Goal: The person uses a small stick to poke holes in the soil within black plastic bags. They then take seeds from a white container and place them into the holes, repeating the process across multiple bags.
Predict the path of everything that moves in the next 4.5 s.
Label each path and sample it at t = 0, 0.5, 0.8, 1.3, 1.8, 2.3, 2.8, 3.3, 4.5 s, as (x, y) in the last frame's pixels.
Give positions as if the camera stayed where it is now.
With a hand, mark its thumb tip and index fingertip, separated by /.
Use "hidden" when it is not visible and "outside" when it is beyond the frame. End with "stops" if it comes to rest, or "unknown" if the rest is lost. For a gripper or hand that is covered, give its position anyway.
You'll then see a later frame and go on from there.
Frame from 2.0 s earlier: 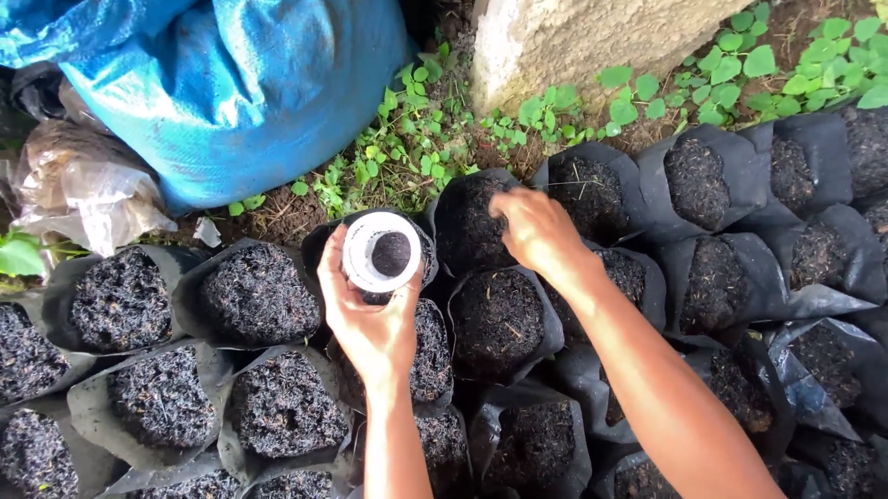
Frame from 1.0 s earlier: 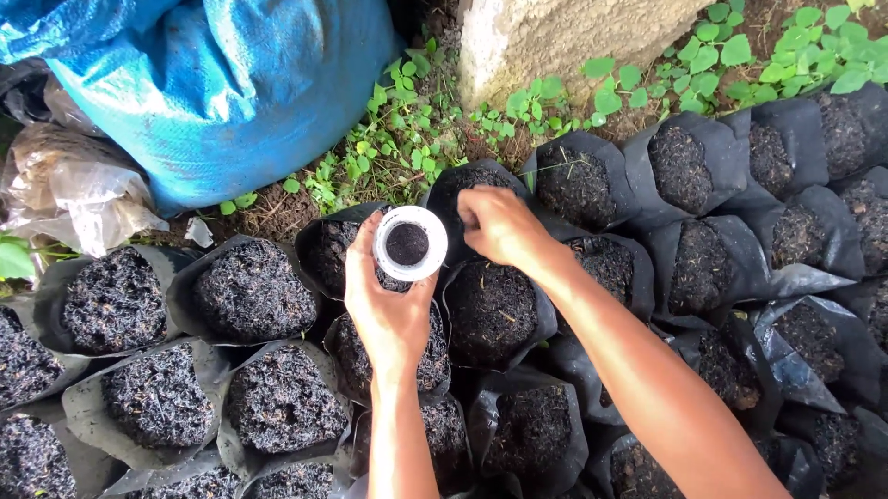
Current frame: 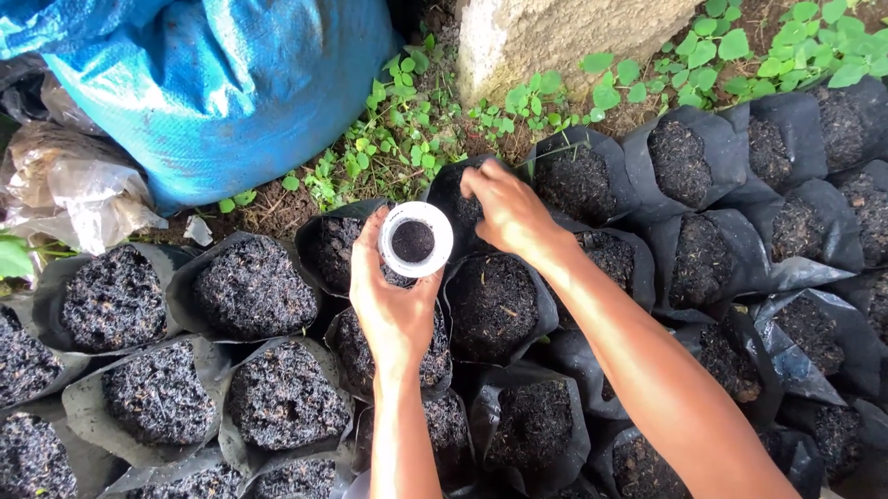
white seed container: (415, 238) (412, 240) (421, 246) (454, 310) (519, 437) (554, 468) (546, 461) (540, 454) (540, 454)
left hand: (437, 256)/(377, 213) (433, 258)/(375, 215) (442, 265)/(383, 219) (471, 340)/(431, 275) (537, 470)/(501, 399) (545, 497)/(546, 437) (535, 488)/(538, 435) (522, 485)/(541, 440) (454, 354)/(468, 279)
right hand: (486, 232)/(474, 200) (463, 230)/(461, 223) (493, 235)/(475, 205) (542, 302)/(530, 295) (539, 474)/(544, 412) (572, 490)/(565, 437) (565, 479)/(558, 434) (603, 448)/(586, 428) (546, 343)/(518, 277)

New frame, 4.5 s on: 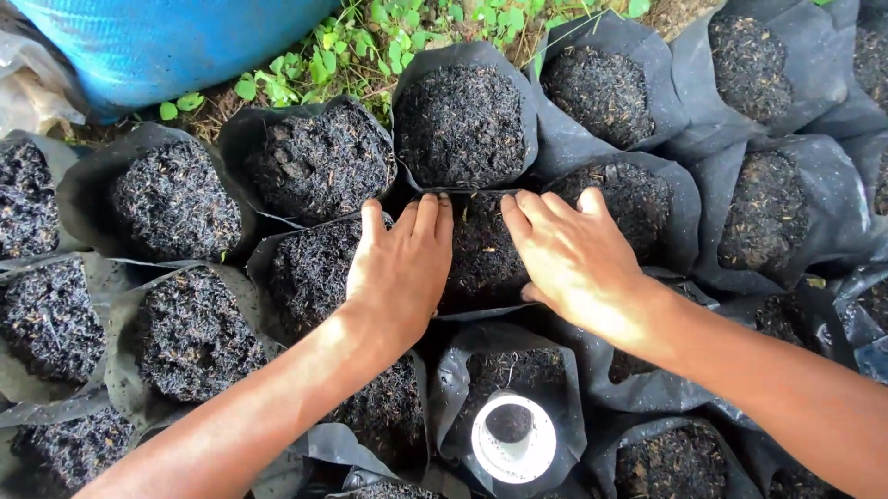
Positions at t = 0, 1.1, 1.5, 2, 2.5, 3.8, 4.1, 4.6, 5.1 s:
small wooden stick: hidden hidden hidden (491, 216) (480, 247) (469, 271) (458, 285) (489, 287) (504, 290)
black plastic bag of soil: (481, 249) (491, 254) (481, 261) (475, 259) (474, 260) (470, 267) (469, 267) (470, 264) (472, 256)
left hand: (418, 299)/(442, 202) (442, 317)/(444, 202) (440, 231)/(448, 215) (412, 239)/(428, 205) (409, 258)/(423, 192) (441, 336)/(437, 310) (426, 326)/(432, 326) (452, 335)/(460, 334) (470, 327)/(471, 322)
right hand: (538, 294)/(507, 201) (529, 295)/(518, 201) (495, 230)/(493, 229) (515, 214)/(502, 203) (504, 233)/(494, 225) (483, 254)/(477, 247) (476, 263)/(464, 256) (501, 273)/(493, 272) (523, 275)/(511, 267)

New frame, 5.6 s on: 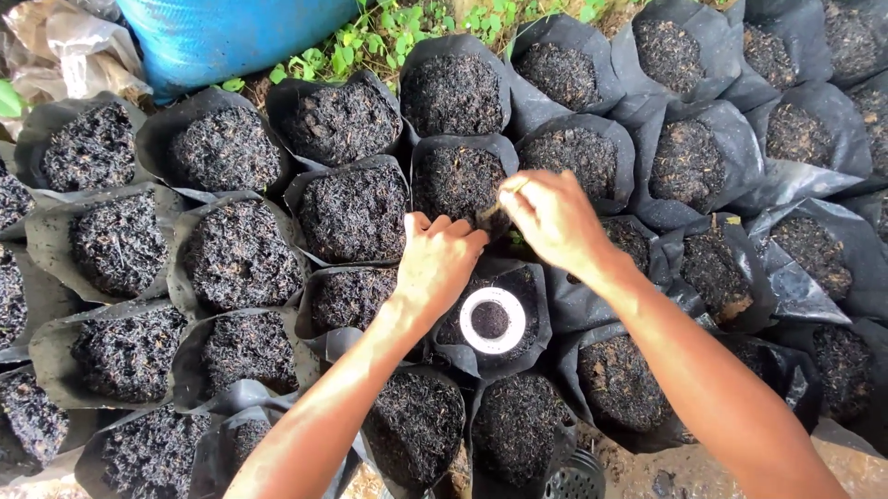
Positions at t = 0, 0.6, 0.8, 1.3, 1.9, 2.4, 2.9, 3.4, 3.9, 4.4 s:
small wooden stick: (497, 207) (516, 198) (511, 187) (517, 182) (519, 167) (503, 158) (495, 152) (492, 171) (488, 165) (488, 177)
left hand: (475, 251)/(477, 248) (490, 246)/(493, 244) (493, 242)/(501, 239) (504, 239)/(502, 235) (457, 129)/(496, 138) (452, 121)/(498, 137) (451, 123)/(494, 136) (452, 122)/(492, 136) (433, 139)/(464, 133) (428, 151)/(459, 139)
right hand: (507, 199)/(500, 196) (525, 189)/(517, 188) (521, 184)/(514, 180) (533, 166)/(523, 166) (536, 164)/(530, 158) (519, 151)/(512, 146) (517, 139)/(510, 140) (515, 157)/(507, 156) (505, 153)/(500, 150) (509, 162)/(501, 160)

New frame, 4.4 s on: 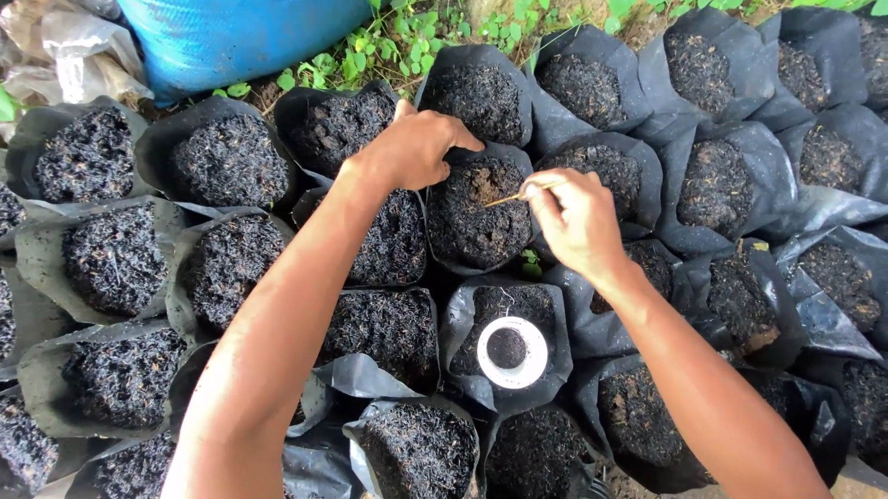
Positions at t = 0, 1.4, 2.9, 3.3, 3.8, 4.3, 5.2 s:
small wooden stick: (508, 200) (488, 175) (523, 196) (486, 183) (462, 193) (469, 215) (527, 238)
left hand: (443, 168)/(476, 157) (442, 165)/(464, 158) (423, 191)/(447, 169) (419, 207)/(438, 174) (420, 202)/(435, 165) (422, 225)/(433, 175) (495, 282)/(496, 266)
right hand: (532, 185)/(523, 183) (508, 172)/(500, 168) (561, 186)/(550, 189) (513, 174)/(504, 171) (481, 181)/(472, 176) (490, 201)/(482, 196) (537, 216)/(527, 214)

